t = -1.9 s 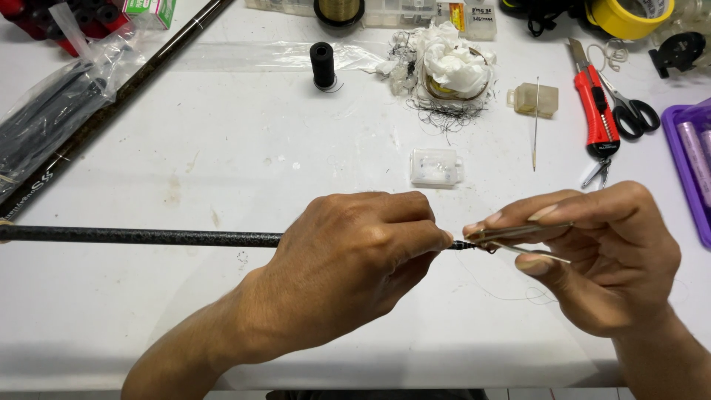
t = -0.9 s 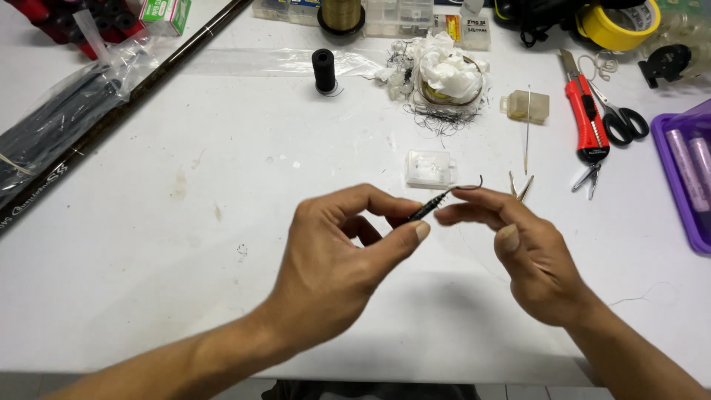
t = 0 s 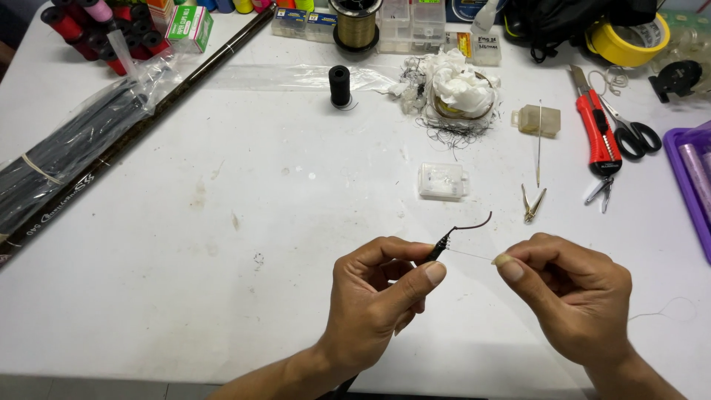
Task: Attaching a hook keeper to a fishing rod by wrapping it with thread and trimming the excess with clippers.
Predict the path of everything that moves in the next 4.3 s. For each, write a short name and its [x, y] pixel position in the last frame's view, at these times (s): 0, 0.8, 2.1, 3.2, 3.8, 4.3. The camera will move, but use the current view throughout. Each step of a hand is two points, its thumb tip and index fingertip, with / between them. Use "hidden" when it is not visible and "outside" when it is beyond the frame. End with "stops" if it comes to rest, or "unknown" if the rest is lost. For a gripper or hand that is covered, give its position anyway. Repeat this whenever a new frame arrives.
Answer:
black fishing rod section with cord tip: [428, 260] [430, 268] [397, 313] [393, 313] stops
thin strand of thread: [489, 259] [489, 266] [502, 263] [507, 267] [516, 276] [520, 275]
left hand: [438, 270]/[432, 259] [437, 282]/[434, 268] [424, 268]/[430, 256] [428, 271]/[421, 255] [425, 262]/[420, 251] [426, 264]/[416, 251]
right hand: [506, 264]/[508, 274] [503, 269]/[506, 282] [521, 266]/[523, 276] [527, 271]/[527, 274] [536, 284]/[537, 276] [539, 282]/[542, 274]

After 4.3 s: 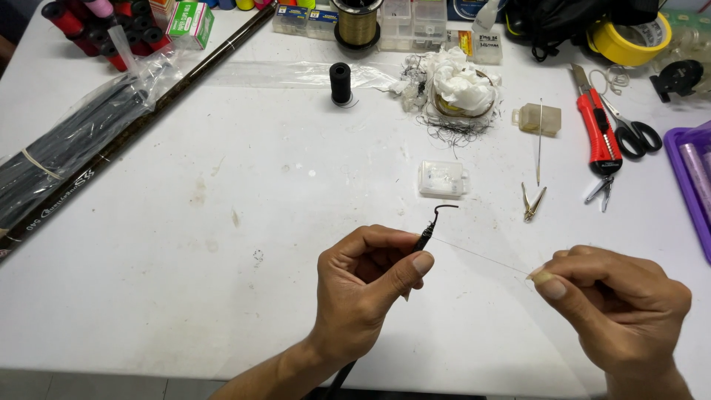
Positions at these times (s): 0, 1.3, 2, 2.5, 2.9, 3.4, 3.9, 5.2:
black fishing rod section with cord tip: [390, 306] [395, 315] [394, 329] [397, 328] [397, 328] [401, 311] [404, 310] [406, 308]
thin strand of thread: [520, 272] [515, 268] [509, 270] [512, 272] [499, 290] [501, 278] stops
left hand: [426, 260]/[416, 247] [428, 274]/[430, 258] [433, 290]/[436, 268] [434, 283]/[452, 266] [433, 282]/[445, 265] [436, 283]/[427, 253] [441, 282]/[433, 263] [440, 278]/[439, 264]
right hand: [539, 279]/[542, 271] [536, 270]/[538, 271] [527, 272]/[530, 275] [531, 273]/[533, 272] [510, 299]/[515, 302] [514, 286]/[519, 292] stops

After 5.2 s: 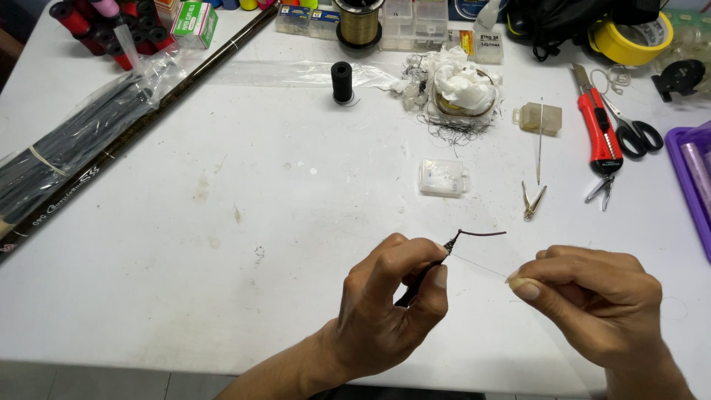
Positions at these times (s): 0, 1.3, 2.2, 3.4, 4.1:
black fishing rod section with cord tip: [404, 301] [395, 307] [396, 311] [396, 316] [395, 317]
thin strand of thread: [502, 277] [514, 267] stops
left hand: [439, 272]/[438, 258] [427, 268]/[424, 258] [433, 281]/[439, 258] [424, 266]/[447, 260] [428, 266]/[461, 280]
right hand: [515, 283]/[519, 287] [534, 275]/[536, 271] [531, 274]/[537, 275] [532, 277]/[535, 274] [527, 277]/[530, 275]

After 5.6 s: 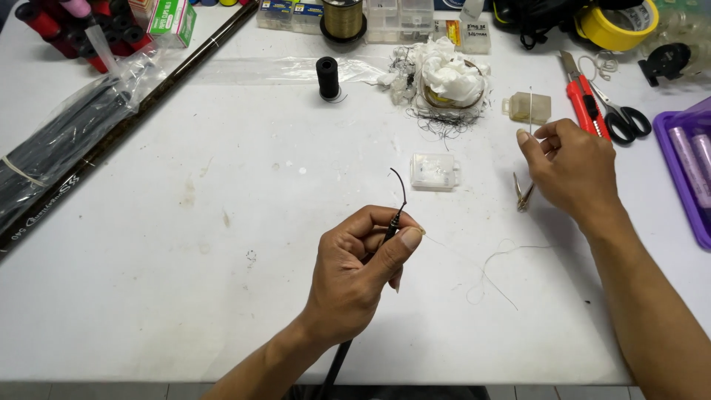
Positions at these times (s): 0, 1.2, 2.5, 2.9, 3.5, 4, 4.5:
black fishing rod section with cord tip: [364, 289] [362, 289] [375, 301] [375, 301] [374, 300] [360, 292] [369, 284]
long metal needle: [530, 127] [480, 184] [470, 264] [472, 262] [468, 261] [483, 184] [476, 184]
left hand: [414, 235]/[417, 239] [410, 236]/[412, 237] [430, 248]/[433, 247] [430, 248]/[433, 246] [430, 247]/[433, 246] [411, 240]/[414, 243] [417, 227]/[417, 235]
right hand: [521, 136]/[538, 141] [496, 187]/[498, 191] [523, 277]/[531, 268] [529, 277]/[536, 271] [522, 274]/[534, 263] [502, 185]/[505, 189] [493, 186]/[495, 191]

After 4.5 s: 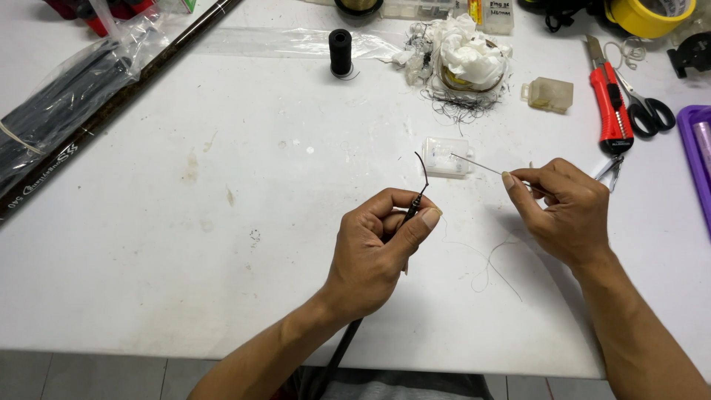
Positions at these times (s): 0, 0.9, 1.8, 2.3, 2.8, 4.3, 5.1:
black fishing rod section with cord tip: [380, 270] [390, 274] [395, 280] stops
metal nail clippers: [539, 184] [539, 184] [539, 184] [539, 184] [539, 184] [539, 184] [530, 205]
long metal needle: [495, 171] [513, 170] [516, 245] [502, 245] [503, 245] [544, 119] [549, 120]
left hand: [434, 213]/[432, 222] [445, 223]/[441, 232] [434, 234]/[428, 208] [441, 238]/[430, 206] [440, 237]/[428, 206] [430, 234]/[424, 212] [430, 236]/[432, 221]
right hand: [510, 174]/[512, 180] [529, 176]/[532, 176] [554, 260]/[564, 250] [537, 257]/[546, 251] [539, 258]/[548, 250] [542, 131]/[558, 145] [541, 190]/[529, 206]

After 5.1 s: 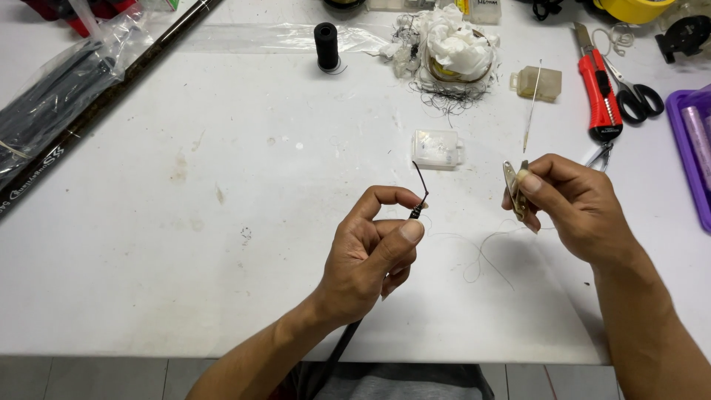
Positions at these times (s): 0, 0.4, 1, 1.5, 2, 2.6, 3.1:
black fishing rod section with cord tip: [381, 273] [383, 274] [385, 269] [386, 276] [394, 279] [396, 289] [397, 290]
metal nail clippers: [518, 193] [523, 203] [530, 181] [511, 211] [497, 250] [479, 262] [477, 263]
thin strand of thread: [480, 249] [480, 249] [480, 249] [480, 249] [505, 240] [539, 228] [539, 228]
left hand: [415, 227]/[419, 212] [419, 223]/[422, 213] [435, 241]/[425, 212] [437, 240]/[432, 227] [448, 254]/[455, 253] [451, 266]/[455, 267] [451, 270]/[459, 266]
right hand: [527, 178]/[517, 194] [539, 193]/[535, 208] [513, 211]/[527, 180] [523, 216]/[507, 218] [500, 283]/[552, 245] [475, 289]/[530, 269] [479, 286]/[527, 273]

